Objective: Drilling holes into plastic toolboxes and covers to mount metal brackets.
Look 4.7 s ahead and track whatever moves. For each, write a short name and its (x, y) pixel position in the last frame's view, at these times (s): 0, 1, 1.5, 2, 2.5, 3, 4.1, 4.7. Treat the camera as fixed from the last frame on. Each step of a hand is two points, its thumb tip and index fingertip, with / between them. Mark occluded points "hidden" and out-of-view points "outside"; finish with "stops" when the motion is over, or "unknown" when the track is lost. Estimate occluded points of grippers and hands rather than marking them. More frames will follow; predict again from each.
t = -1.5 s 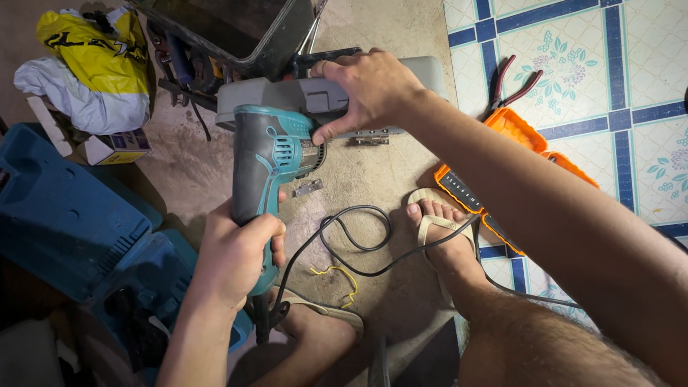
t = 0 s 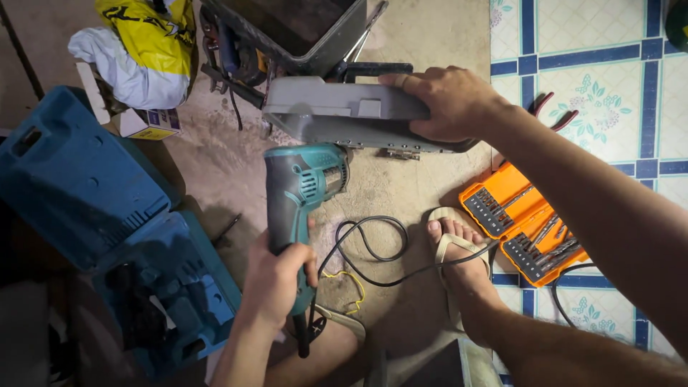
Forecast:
teal corded power drill: (298, 202) (288, 182) (301, 182) (303, 189) (306, 181) (309, 180) (273, 193) (258, 202)
gray plastic toolbox lid: (368, 111) (367, 109) (368, 110) (366, 111) (366, 110) (367, 109) (443, 110) (462, 173)
left hand: (306, 247)/(315, 226) (301, 229)/(306, 210) (311, 233)/(318, 214) (310, 245)/(316, 220) (314, 237)/(324, 214) (318, 234)/(326, 214) (290, 257)/(298, 225) (274, 259)/(276, 235)
right hand: (414, 125)/(384, 76) (413, 120)/(393, 76) (414, 122)/(392, 77) (412, 121)/(391, 79) (413, 120)/(391, 76) (413, 119)/(389, 77) (497, 127)/(492, 113) (464, 172)/(456, 173)

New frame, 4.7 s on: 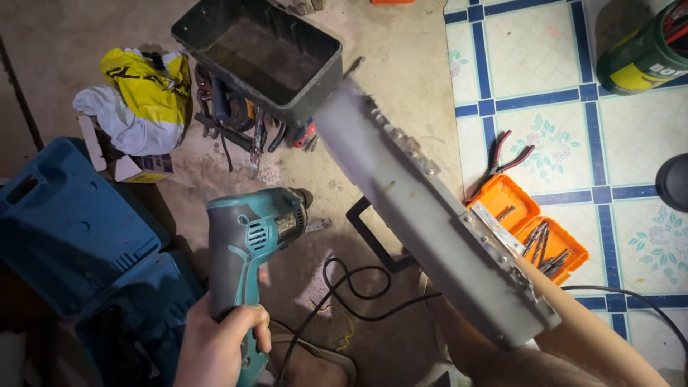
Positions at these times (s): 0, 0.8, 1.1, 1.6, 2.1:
teal corded power drill: (245, 249) (268, 277) (255, 293) (228, 310) (188, 302)
gray plastic toolbox lid: (435, 215) (372, 203) (386, 201) (434, 199) (369, 202)
left hand: (260, 304)/(262, 281) (280, 330)/(288, 302) (270, 357)/(276, 317) outside/(247, 346) outside/(226, 340)
right hand: (437, 214)/(431, 215) (357, 259)/(376, 222) (355, 279)/(367, 255) (469, 179)/(472, 163) (397, 200)/(407, 180)

